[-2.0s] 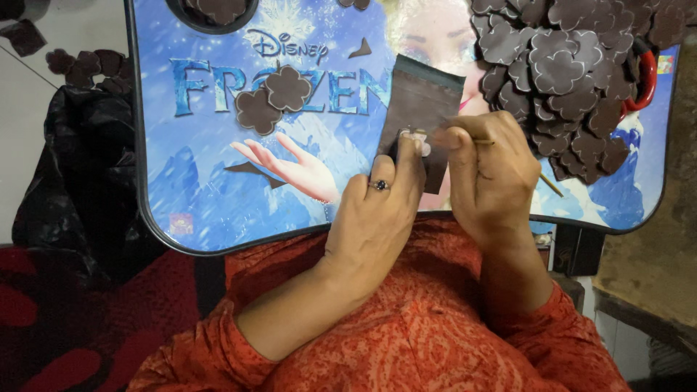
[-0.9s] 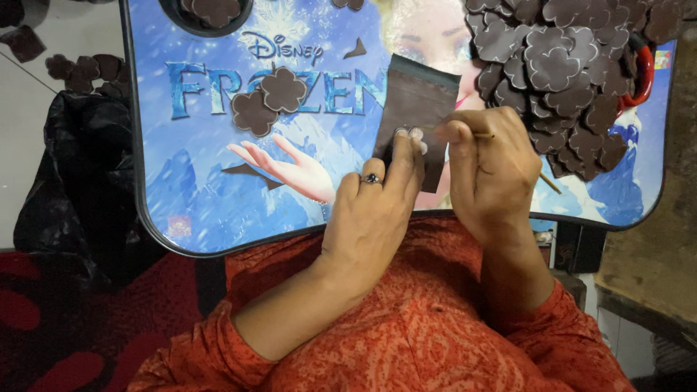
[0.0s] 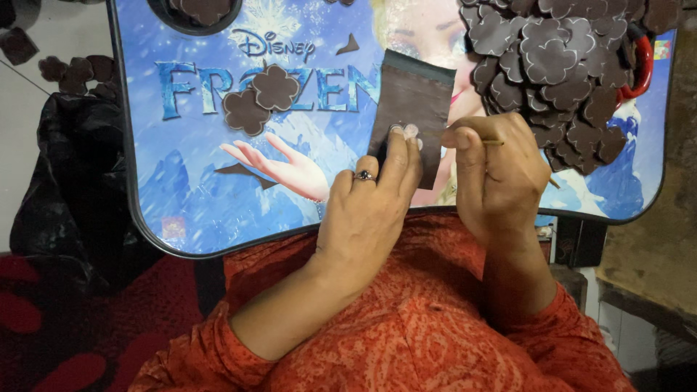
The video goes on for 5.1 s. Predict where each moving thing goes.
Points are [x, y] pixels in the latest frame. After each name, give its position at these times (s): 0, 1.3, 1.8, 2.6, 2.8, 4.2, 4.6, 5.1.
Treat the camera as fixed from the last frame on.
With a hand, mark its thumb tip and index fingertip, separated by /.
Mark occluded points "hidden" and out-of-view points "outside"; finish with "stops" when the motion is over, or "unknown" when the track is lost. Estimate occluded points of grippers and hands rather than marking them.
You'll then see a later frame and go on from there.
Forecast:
small pink flower template: [406, 137] [407, 139] [406, 141] [406, 142] [406, 142] [406, 142] [405, 143] [360, 118]
thin gold marking pen: [477, 142] [466, 155] [444, 164] [435, 165] [438, 166] [471, 142] [480, 125] [445, 144]
left hand: [389, 184]/[408, 133] [383, 169]/[408, 136] [387, 159]/[406, 138] [385, 157]/[404, 138] [386, 158]/[404, 139] [392, 162]/[410, 141] [408, 152]/[398, 127] [367, 121]/[355, 112]
right hand: [462, 125]/[451, 140] [461, 141]/[453, 157] [440, 155]/[436, 164] [430, 153]/[426, 163] [431, 154]/[430, 162] [471, 128]/[459, 137] [493, 140]/[474, 131] [419, 148]/[428, 124]

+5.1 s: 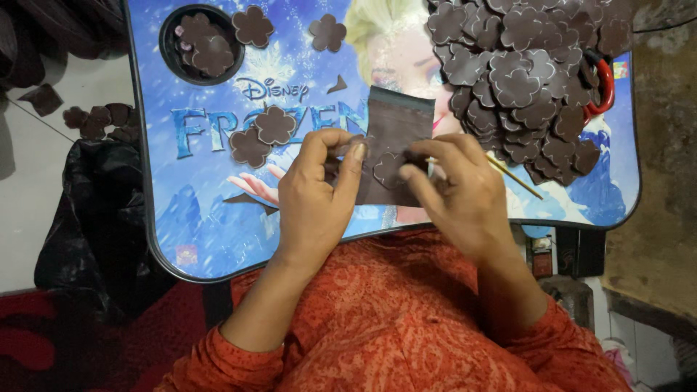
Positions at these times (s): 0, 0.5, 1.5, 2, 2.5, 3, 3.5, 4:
small pink flower template: [354, 147] [378, 153] [403, 164] [426, 153] [428, 161] [418, 154] [393, 176] [392, 178]
thin gold marking pen: [431, 166] [490, 154] [430, 177] hidden hidden hidden [425, 168] [421, 177]
brown leather flower cutout: [391, 170] [460, 145] [540, 106] stops
brown leather flower cutout: [274, 125] [274, 125] [276, 124] [362, 158] [384, 169] [389, 176] [387, 179] [385, 181]
left hand: [360, 149]/[349, 143] [367, 161]/[371, 143] [298, 143]/[271, 112] [351, 155]/[347, 142] [382, 196]/[363, 153] [387, 205]/[370, 165] [383, 199]/[372, 165] [378, 203]/[372, 167]
right hand: [409, 171]/[415, 149] [470, 149]/[477, 136] [412, 166]/[422, 160] [441, 159]/[445, 148] [442, 163]/[453, 144] [432, 155]/[434, 131] [409, 169]/[395, 152] [402, 175]/[391, 154]

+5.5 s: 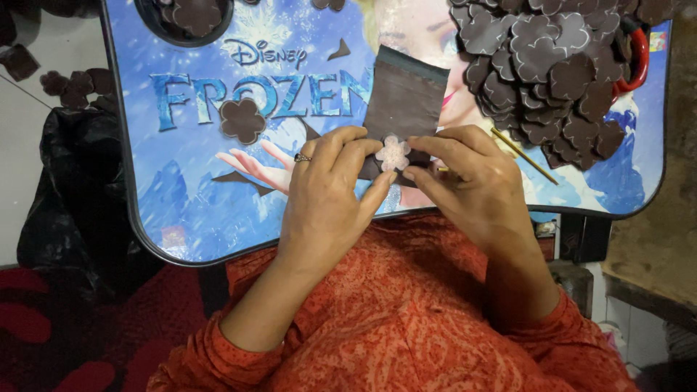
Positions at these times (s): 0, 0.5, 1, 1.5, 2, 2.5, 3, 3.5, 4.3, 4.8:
thin gold marking pen: [441, 168] [441, 168] [444, 169] [444, 171] [442, 168] [443, 165] [443, 167] [425, 167] [424, 172] [436, 153]
left hand: [388, 178]/[375, 145] [389, 177]/[377, 149] [388, 178]/[378, 148] [387, 178]/[378, 149] [385, 174]/[378, 145] [389, 175]/[393, 149] [378, 199]/[389, 151] [381, 200]/[387, 160] [379, 198]/[386, 155] [382, 199]/[386, 151]
right hand: [410, 173]/[414, 140] [408, 173]/[415, 140] [409, 173]/[416, 143] [427, 164]/[416, 142] [415, 166]/[415, 141] [416, 167]/[418, 142] [438, 158]/[425, 157] [408, 157]/[405, 162] [404, 165]/[409, 169] [425, 142]/[413, 151]

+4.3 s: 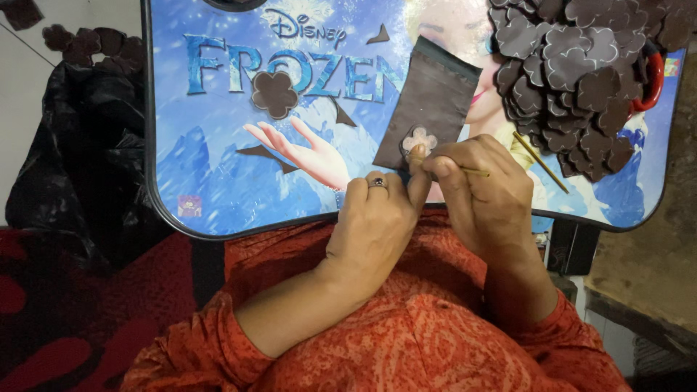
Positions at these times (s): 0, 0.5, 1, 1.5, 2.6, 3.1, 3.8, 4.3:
thin gold marking pen: [452, 167] [466, 148] [458, 144] [472, 139] [482, 156] [476, 156] [478, 163] [464, 168]
left hand: [398, 190]/[411, 147] [401, 192]/[411, 144] [401, 189]/[412, 147] [398, 187]/[417, 138] [397, 185]/[421, 133] [396, 186]/[421, 134] [396, 187]/[421, 139] [400, 165]/[422, 141]
right hand: [433, 157]/[436, 162] [457, 137]/[441, 145] [452, 133]/[443, 142] [466, 125]/[459, 131] [472, 140]/[463, 151] [464, 144]/[459, 154] [467, 149]/[463, 160] [452, 157]/[451, 167]

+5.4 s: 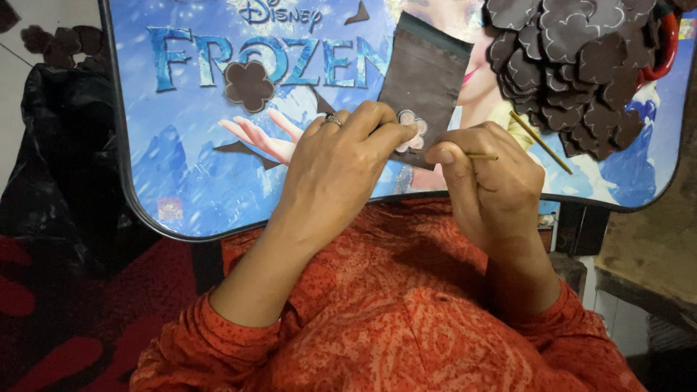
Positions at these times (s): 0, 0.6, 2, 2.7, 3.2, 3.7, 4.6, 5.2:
small pink flower template: [411, 130] [410, 130] [396, 123] [408, 134] [415, 125] [432, 132] [469, 98] [421, 135]
thin gold marking pen: [455, 154] [447, 156] [453, 127] [437, 133] [426, 137] [439, 147] [458, 133] [470, 123]
brown leather flower cutout: [409, 132] [409, 133] [410, 138] [669, 26] hidden hidden hidden hidden
brown leather flower cutout: [248, 85] [248, 85] [248, 85] [248, 85] [248, 85] [259, 79] [386, 145] [400, 137]
left hand: [388, 145]/[409, 128] [388, 145]/[408, 128] [384, 122]/[377, 113] [393, 141]/[397, 117] [358, 123]/[350, 101] [277, 92]/[253, 66] [402, 146]/[403, 133] [403, 148]/[395, 134]
right hand: [440, 143]/[439, 152] [430, 145]/[430, 151] [430, 135]/[436, 116] [654, 65]/[674, 45] [416, 129]/[423, 112] [425, 130]/[431, 112] [479, 109]/[501, 87] [438, 135]/[439, 112]

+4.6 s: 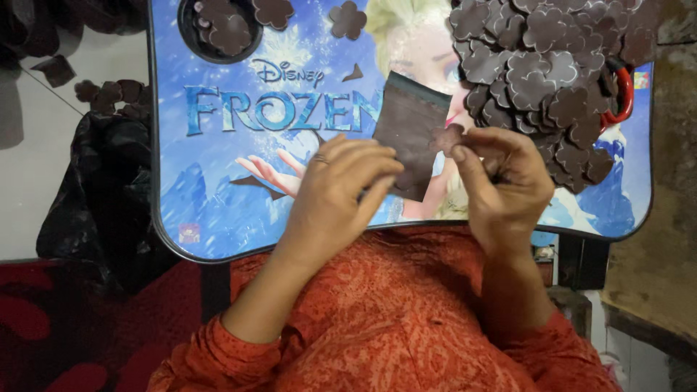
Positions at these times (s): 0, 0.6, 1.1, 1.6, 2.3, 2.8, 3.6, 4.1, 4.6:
small pink flower template: [450, 139] [410, 171] stops
thin gold marking pen: [442, 169] [453, 161] [449, 164] [450, 165] [445, 165] [443, 167] [446, 179] [518, 174] [447, 174]
brown leather flower cutout: [376, 180] [389, 173] [391, 175] [394, 176] [398, 175] [402, 175] [410, 174] stops
left hand: [390, 180]/[391, 169] [393, 183]/[384, 170] [396, 190]/[385, 171] [390, 185]/[386, 168] [404, 187]/[389, 169] [405, 187]/[395, 163] [405, 187]/[397, 164] [394, 200]/[412, 167] [393, 207]/[410, 168]
right hand: [459, 149]/[476, 130] [425, 171]/[425, 151] [422, 168]/[427, 156] [422, 170]/[429, 160] [421, 166]/[425, 157] [421, 166]/[425, 155] [425, 185]/[427, 160] [528, 158]/[493, 159] [436, 166]/[432, 171]

